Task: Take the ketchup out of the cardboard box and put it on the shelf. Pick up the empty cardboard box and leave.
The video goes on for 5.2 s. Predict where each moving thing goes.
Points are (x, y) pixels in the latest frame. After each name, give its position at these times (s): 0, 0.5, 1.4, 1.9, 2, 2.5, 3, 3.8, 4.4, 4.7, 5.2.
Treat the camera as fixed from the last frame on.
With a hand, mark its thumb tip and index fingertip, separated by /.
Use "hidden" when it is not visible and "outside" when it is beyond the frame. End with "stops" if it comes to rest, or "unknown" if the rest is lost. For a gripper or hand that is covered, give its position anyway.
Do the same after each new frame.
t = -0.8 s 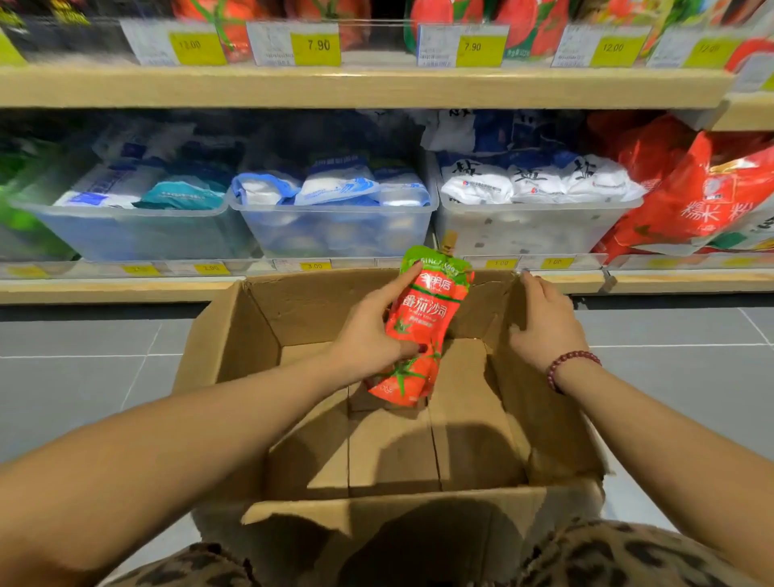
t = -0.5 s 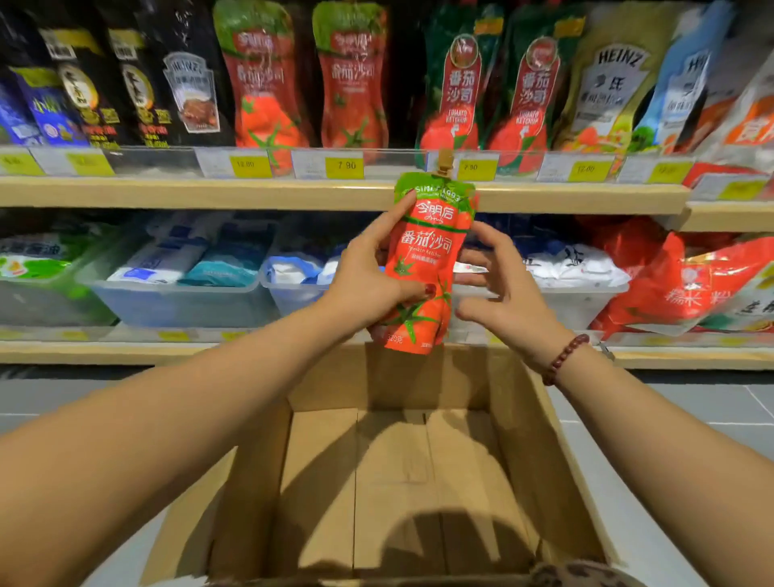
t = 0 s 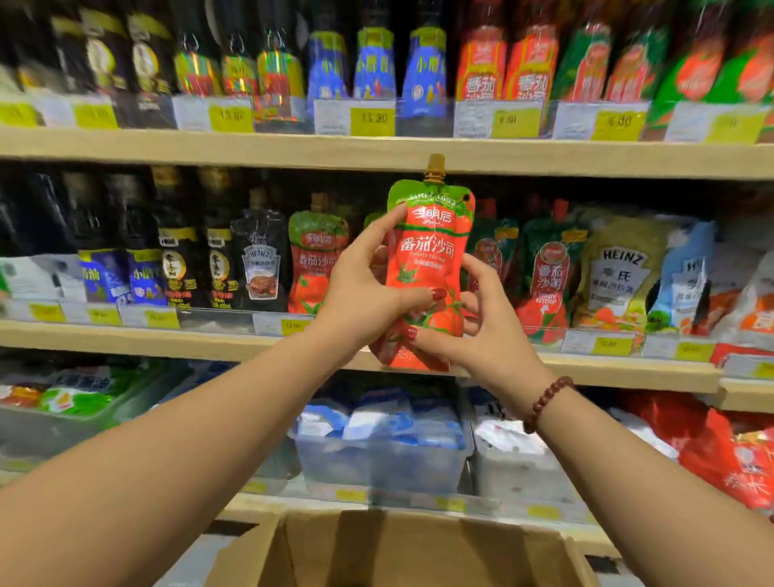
red ketchup pouch with green top: (426, 272) (425, 274) (405, 246) (390, 249) (390, 251) (384, 262) (382, 263) (385, 258) (385, 258) (385, 258) hidden
open brown cardboard box: (405, 553) (405, 553) (405, 553) (405, 553) (405, 553) (405, 553) (405, 553) (405, 553) (405, 553) (405, 553) outside
left hand: (436, 299)/(413, 208) (366, 258)/(369, 241) (362, 319)/(357, 325) (373, 315)/(361, 319) (373, 316)/(361, 320) (373, 316)/(360, 322) (371, 316)/(360, 321) (371, 315)/(361, 319) (338, 383)/(333, 362) (298, 557)/(305, 482) outside
right hand: (405, 338)/(447, 256) (403, 322)/(425, 283) (379, 287)/(406, 254) (375, 284)/(399, 249) (375, 286)/(399, 251) (375, 306)/(392, 269) (378, 300)/(395, 238) (389, 313)/(405, 261) (462, 402)/(471, 355) (546, 571)/(538, 499) outside

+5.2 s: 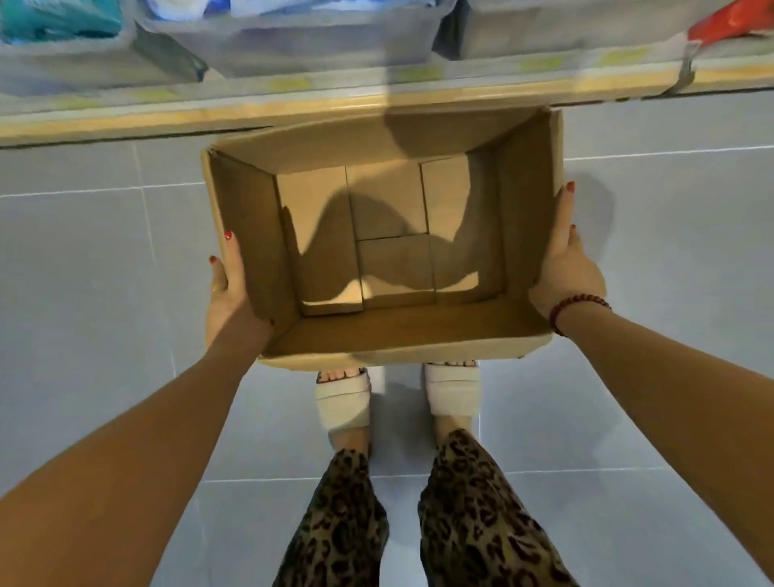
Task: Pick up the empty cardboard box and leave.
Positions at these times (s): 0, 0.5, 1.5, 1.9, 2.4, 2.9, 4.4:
right hand: (531, 271)/(567, 190) (553, 285)/(579, 194) unknown

